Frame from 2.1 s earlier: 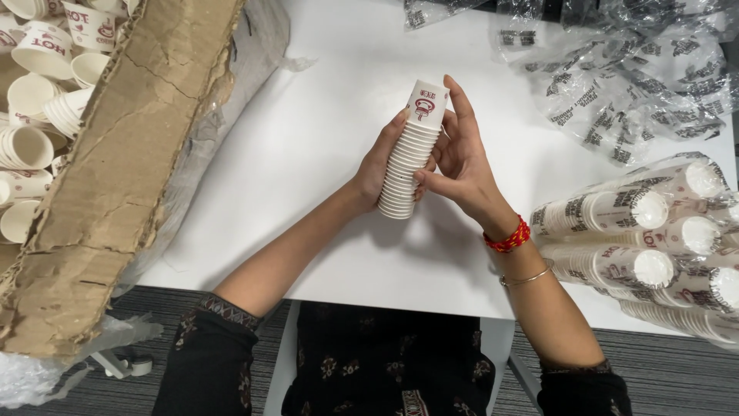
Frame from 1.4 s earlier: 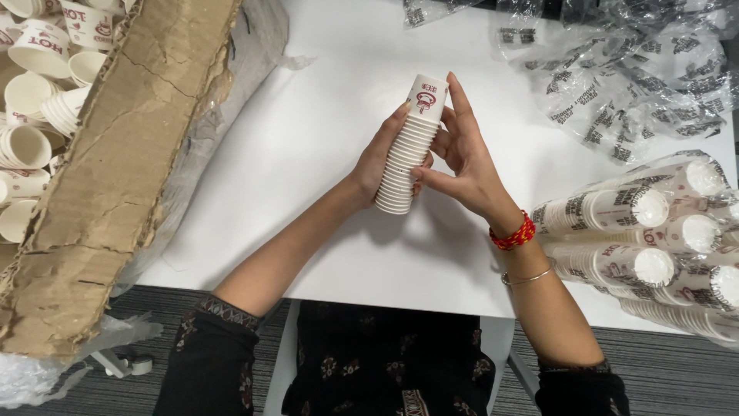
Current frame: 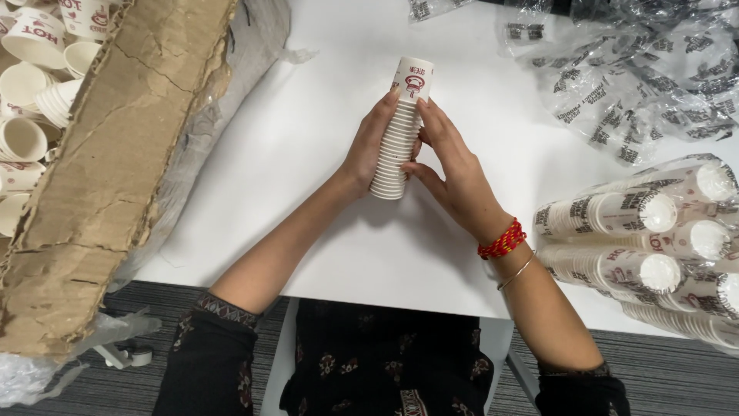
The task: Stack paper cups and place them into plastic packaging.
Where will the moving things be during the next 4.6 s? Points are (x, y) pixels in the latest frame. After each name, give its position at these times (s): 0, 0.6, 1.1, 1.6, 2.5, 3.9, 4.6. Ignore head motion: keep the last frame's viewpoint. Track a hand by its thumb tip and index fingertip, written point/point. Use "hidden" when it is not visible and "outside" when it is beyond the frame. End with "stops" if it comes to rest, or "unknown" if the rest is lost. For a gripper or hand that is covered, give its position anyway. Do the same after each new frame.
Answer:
tall stack of paper cups: (401, 129) (400, 128) (400, 126) (399, 125) (399, 124) (372, 109) (369, 97)
single white paper cup: hidden hidden hidden hidden hidden (382, 169) (387, 277)
left hand: (390, 91)/(419, 110) (390, 91)/(417, 111) (388, 89)/(415, 108) (387, 89)/(414, 107) (388, 87)/(415, 109) (345, 73)/(389, 88) (339, 67)/(375, 82)
right hand: (401, 169)/(418, 99) (398, 174)/(417, 101) (396, 178)/(415, 103) (394, 180)/(413, 105) (395, 186)/(407, 111) (393, 166)/(398, 163) (383, 237)/(383, 228)

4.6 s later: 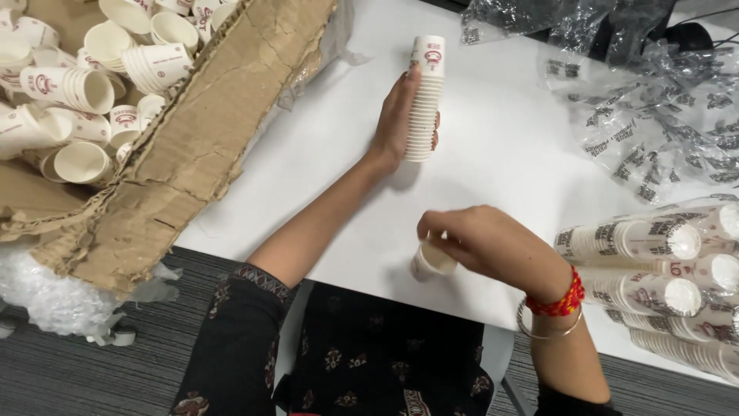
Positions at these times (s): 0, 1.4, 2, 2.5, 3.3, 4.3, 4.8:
tall stack of paper cups: (424, 99) (459, 136) (458, 145) stops
clear printed plastic sleeve: hidden hidden hidden hidden (465, 147) (443, 197) (455, 123)
left hand: (407, 67)/(431, 87) (464, 170)/(457, 103) (435, 95)/(435, 71) (431, 93)/(434, 71) (440, 110)/(455, 96) (459, 157)/(473, 146) (445, 121)/(449, 115)
right hand: (434, 221)/(434, 213) (538, 90)/(546, 67) (523, 89)/(581, 65) (515, 86)/(567, 62) (615, 162)/(588, 121) (519, 136)/(515, 127) (514, 104)/(513, 95)

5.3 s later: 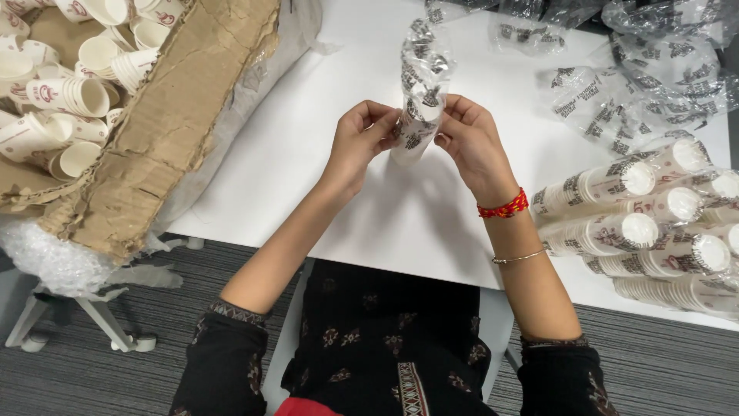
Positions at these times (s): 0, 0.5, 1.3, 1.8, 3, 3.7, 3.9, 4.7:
tall stack of paper cups: (417, 129) (412, 135) (378, 146) (424, 213) (440, 226) (461, 212) (481, 204) (580, 158)
clear printed plastic sleeve: (421, 90) (412, 128) (367, 143) (414, 203) (440, 226) (460, 213) (480, 205) (579, 159)
left hand: (392, 113)/(396, 118) (383, 154)/(385, 148) (424, 178)/(422, 157) (440, 238)/(424, 174) (462, 241)/(448, 223) (456, 239)/(420, 176) (495, 222)/(468, 165) (551, 190)/(565, 148)
right hand: (437, 108)/(430, 99) (428, 143)/(432, 143) (418, 179)/(428, 168) (442, 230)/(457, 220) (435, 258)/(449, 232) (520, 224)/(500, 221) (495, 237)/(494, 226) (479, 270)/(491, 251)

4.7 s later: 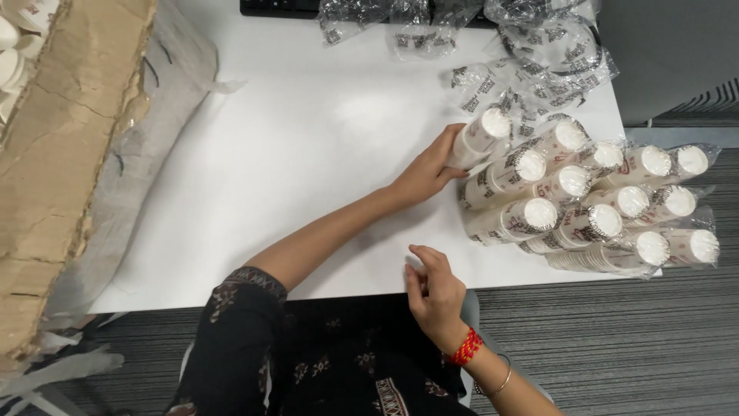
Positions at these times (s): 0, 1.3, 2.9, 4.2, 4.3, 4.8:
short stack of paper cups: hidden outside (41, 35) (325, 77) stops
nested paper cups with red print: hidden hidden (165, 16) (285, 75) stops
left hand: (465, 171)/(468, 129) (8, 221)/outside outside outside outside (35, 79)/(28, 80)
right hand: (410, 267)/(415, 247) (403, 251)/(404, 249) (402, 256)/(398, 249) (361, 207)/(359, 190) (361, 205)/(358, 190) (362, 195)/(362, 186)

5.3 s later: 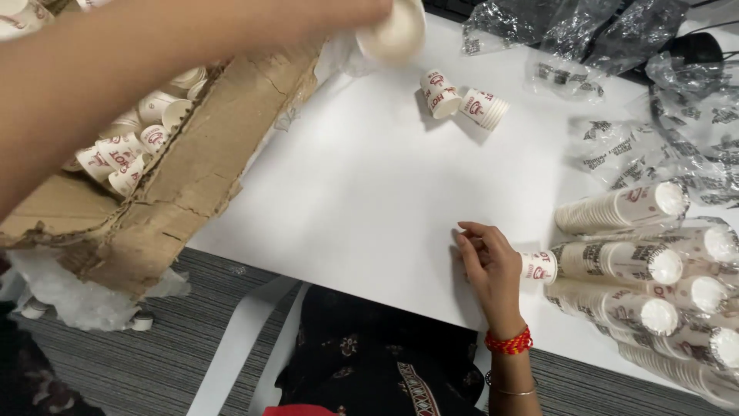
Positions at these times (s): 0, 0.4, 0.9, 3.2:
paper cup with red print: (538, 267) (536, 290) (445, 191) (379, 114)
paper cup with red print: (390, 29) (370, 150) stops
left hand: (382, 18)/(372, 21) (378, 126)/(421, 81) (161, 97)/(154, 26) unknown
right hand: (460, 238)/(461, 226) (480, 294)/(486, 277) (416, 236)/(422, 196) (430, 229)/(438, 204)

